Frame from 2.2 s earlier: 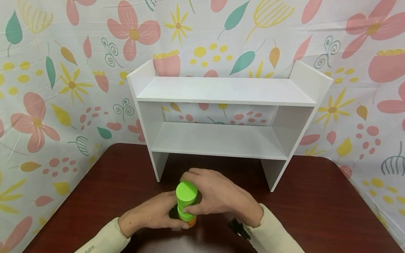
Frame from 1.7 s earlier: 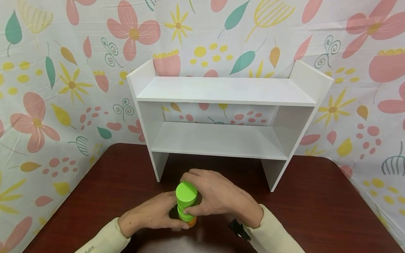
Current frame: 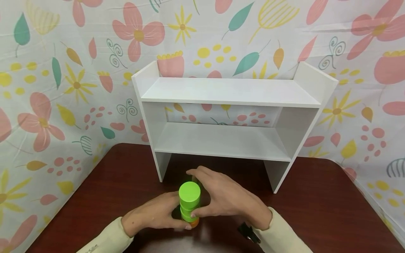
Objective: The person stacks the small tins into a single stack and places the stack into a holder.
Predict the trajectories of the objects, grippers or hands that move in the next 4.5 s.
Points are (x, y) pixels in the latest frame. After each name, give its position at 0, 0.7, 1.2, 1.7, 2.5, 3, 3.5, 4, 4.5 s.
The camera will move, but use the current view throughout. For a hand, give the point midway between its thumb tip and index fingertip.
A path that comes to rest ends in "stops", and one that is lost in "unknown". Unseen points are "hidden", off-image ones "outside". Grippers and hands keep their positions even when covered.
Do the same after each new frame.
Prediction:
right hand: (195, 193) (203, 202) (204, 211) (202, 217) (195, 220) (194, 218) (195, 216) (197, 215) (199, 215)

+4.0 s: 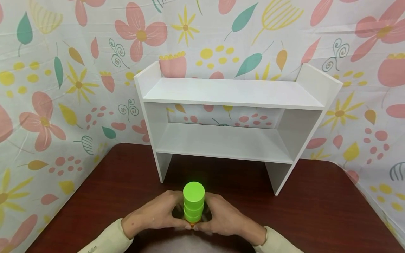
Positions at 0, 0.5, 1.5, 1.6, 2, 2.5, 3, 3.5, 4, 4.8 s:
stack of green and orange tins: (194, 204) (195, 204) (197, 196) (198, 195) (201, 191) (204, 183) (207, 175) (210, 165) (217, 149) (221, 128)
left hand: (200, 218) (200, 218) (204, 210) (204, 209) (206, 206) (209, 200) (210, 192) (213, 185) (217, 172) (219, 151)
right hand: (198, 217) (200, 217) (201, 209) (202, 208) (204, 205) (206, 198) (210, 190) (213, 182) (218, 168) (222, 150)

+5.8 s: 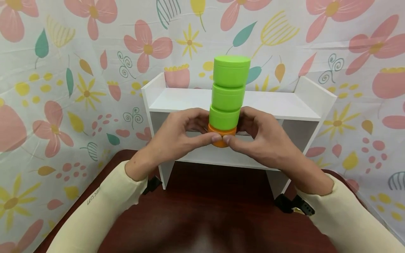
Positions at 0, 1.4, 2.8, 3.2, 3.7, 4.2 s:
stack of green and orange tins: (227, 101) (232, 70) (232, 70) (232, 72) (232, 72) hidden
left hand: (225, 130) (232, 102) (234, 95) stops
right hand: (230, 129) (233, 99) (235, 96) stops

